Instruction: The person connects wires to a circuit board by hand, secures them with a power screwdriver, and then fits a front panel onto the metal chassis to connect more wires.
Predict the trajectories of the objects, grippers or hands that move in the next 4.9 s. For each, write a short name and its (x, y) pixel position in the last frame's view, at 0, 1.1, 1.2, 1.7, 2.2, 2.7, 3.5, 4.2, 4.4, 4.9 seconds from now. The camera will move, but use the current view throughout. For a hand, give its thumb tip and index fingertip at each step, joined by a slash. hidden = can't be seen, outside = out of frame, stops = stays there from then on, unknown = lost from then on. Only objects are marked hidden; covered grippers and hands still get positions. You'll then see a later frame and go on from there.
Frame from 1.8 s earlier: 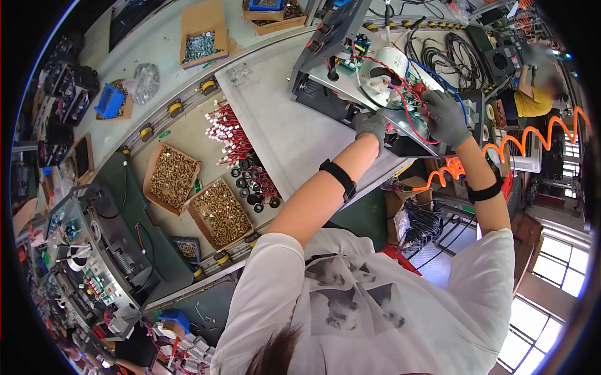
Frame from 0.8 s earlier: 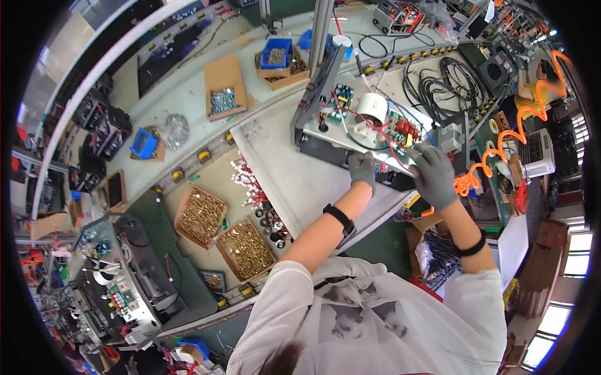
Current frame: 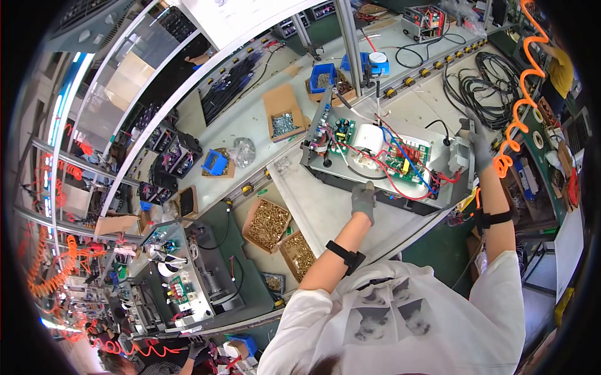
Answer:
metal chassis with circuit boards: (387, 157) (347, 188) (345, 186) (347, 182) stops
black cable: (438, 122) (438, 122) (438, 122) (339, 271) (354, 255) (355, 201) (365, 201) (363, 214) (366, 218) (366, 220)
white lead with black terminal end: hidden (393, 174) (393, 174) (393, 174) (393, 174) (393, 174) (393, 174) (393, 237) (391, 236) (389, 216)
twisted red and black wire: hidden (393, 210) (393, 210) (362, 125) (356, 119) stops
left hand: (371, 181)/(369, 186) (290, 236)/(266, 222) (287, 231)/(263, 219) (314, 260)/(315, 247) (334, 240)/(333, 234) (348, 189)/(344, 180) (350, 212)/(349, 196) (404, 219)/(394, 212) (402, 217)/(394, 210) (397, 192)/(394, 193)
right hand: (463, 134)/(464, 112) (401, 227)/(404, 223) (399, 216)/(406, 205) (429, 139)/(423, 127) (419, 210)/(417, 201) (393, 224)/(388, 217) (415, 155)/(413, 151) (419, 175)/(416, 164) (413, 179)/(411, 171) (402, 191)/(397, 186)

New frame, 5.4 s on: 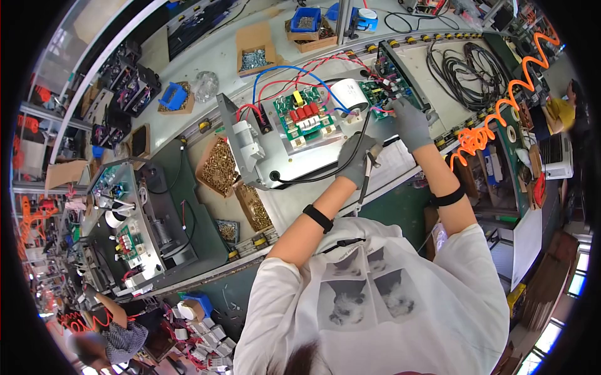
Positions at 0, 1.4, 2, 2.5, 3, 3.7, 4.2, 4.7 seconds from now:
metal chassis with circuit boards: (322, 116) (322, 116) (322, 116) (322, 116) (322, 116) (329, 116) (362, 111) (393, 111)
gray work pallet with white mat: (333, 155) (333, 155) (333, 155) (333, 155) (333, 155) (307, 145) (328, 134) (357, 124)
white lead with black terminal end: (367, 173) (373, 140) (373, 140) (340, 133) (345, 131) (366, 160) stops
left hand: (377, 146)/(376, 144) (350, 173)/(350, 156) (354, 171)/(348, 155) (358, 144)/(356, 137) (374, 138)/(370, 127) (283, 210)/(264, 198) (302, 197)/(295, 185) (292, 158)/(285, 152)
right hand: (396, 114)/(391, 106) (380, 105)/(380, 100) (387, 150)/(378, 130) (386, 120)/(385, 116) (385, 126)/(385, 115) (344, 206)/(354, 180) (363, 176)/(366, 168) (366, 172)/(377, 164)

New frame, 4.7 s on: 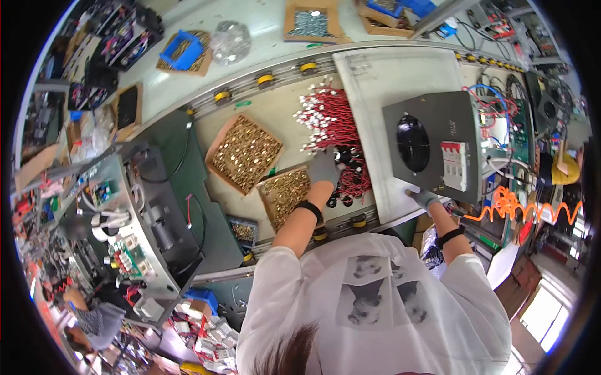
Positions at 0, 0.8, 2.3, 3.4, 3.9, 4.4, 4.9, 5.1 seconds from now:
metal chassis with circuit boards: (455, 145) (467, 134) stops
red pneumatic screwdriver: hidden hidden hidden (450, 204) (454, 209) (520, 256) (521, 259) (525, 253)
black ring with thin red lead: hidden (334, 211) (482, 169) stops
white lead with black terminal end: (387, 156) (387, 156) (450, 164) (457, 151) (461, 159) stops
left hand: (340, 166)/(330, 154) (330, 209)/(321, 201) (501, 208)/(497, 202) (488, 213)/(489, 195) (344, 238)/(332, 230) (308, 211)/(293, 207) (290, 210)/(296, 212) (284, 206)/(287, 210)
right hand: (405, 190)/(415, 182) (404, 209)/(416, 188) (482, 182)/(485, 172) (439, 221)/(442, 218) (446, 208)/(450, 204) (531, 256)/(535, 239) (523, 259)/(528, 244) (532, 253)/(537, 238)

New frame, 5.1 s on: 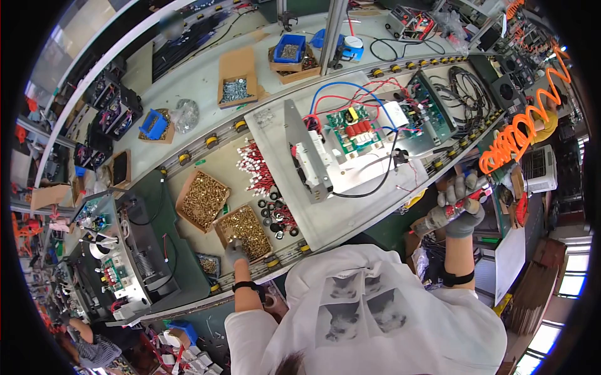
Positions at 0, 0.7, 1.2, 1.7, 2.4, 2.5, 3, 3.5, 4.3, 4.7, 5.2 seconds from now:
red pneumatic screwdriver: (453, 208) (471, 176) (475, 175) (489, 171) (479, 153) (469, 146) (464, 123) (413, 119) (378, 116) (398, 116) (474, 163)
left hand: (237, 239)/(240, 243) (379, 205)/(378, 201) (387, 194)/(389, 192) (390, 172)/(382, 157) (377, 166)/(374, 173) (378, 160)/(373, 164) (375, 158)/(372, 162) (359, 157)/(357, 167) (359, 159)/(356, 168) (357, 178)/(346, 164) (394, 181)/(396, 173)
right hand: (470, 204)/(470, 185) (482, 176)/(484, 156) (479, 177)/(483, 156) (508, 168)/(509, 149) (485, 151)/(489, 131) (473, 141)/(477, 123) (476, 115)/(478, 100) (399, 116)/(403, 96) (353, 126)/(357, 115) (375, 124)/(376, 105) (478, 159)/(482, 140)

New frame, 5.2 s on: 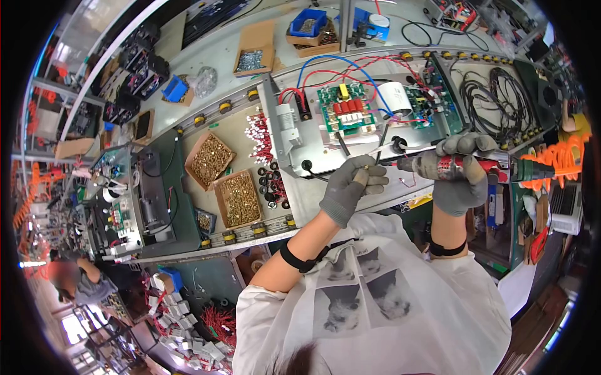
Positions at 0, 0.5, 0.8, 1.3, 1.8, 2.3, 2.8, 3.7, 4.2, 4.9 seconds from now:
red pneumatic screwdriver: (460, 168) (472, 183) (482, 182) (496, 199) (508, 197) (456, 115) (416, 94) (396, 79) (480, 195) (457, 225)
left hand: (366, 170)/(373, 162) (386, 171)/(396, 169) (397, 174)/(405, 172) (418, 166)/(431, 177) (411, 125)/(407, 119) (372, 132)/(371, 141) (373, 129)/(372, 139) (371, 130)/(369, 138) (327, 188)/(335, 172) (321, 174)/(317, 164)
right hand: (471, 165)/(482, 139) (482, 186)/(495, 160) (496, 182)/(503, 160) (510, 207)/(522, 181) (520, 203)/(532, 184) (448, 109)/(460, 90) (395, 97)/(400, 81) (374, 87)/(378, 74) (468, 186)/(477, 175) (442, 219)/(451, 214)

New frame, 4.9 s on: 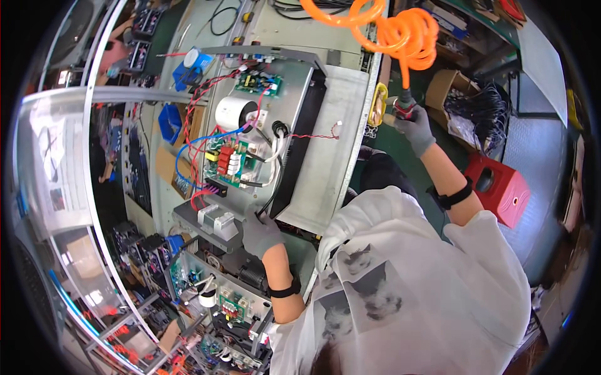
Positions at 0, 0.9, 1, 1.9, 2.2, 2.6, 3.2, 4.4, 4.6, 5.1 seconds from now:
red pneumatic screwdriver: (405, 107) (384, 133) (380, 134) (369, 141) stops
left hand: (263, 216)/(255, 212) (308, 157)/(306, 134) (303, 148)/(300, 131) (283, 145)/(275, 125) (285, 146)/(277, 141) (247, 171)/(226, 154) (225, 162)/(231, 152) (245, 168)/(242, 156) (245, 171)/(244, 158) (246, 172)/(245, 161)
right hand: (388, 117)/(392, 101) (378, 139)/(383, 125) (378, 146)/(381, 135) (263, 106)/(259, 120) (252, 103)/(245, 104) (229, 143)/(226, 139) (227, 152)/(213, 161) (234, 77)/(231, 78) (231, 84)/(231, 83) (227, 86)/(221, 88)

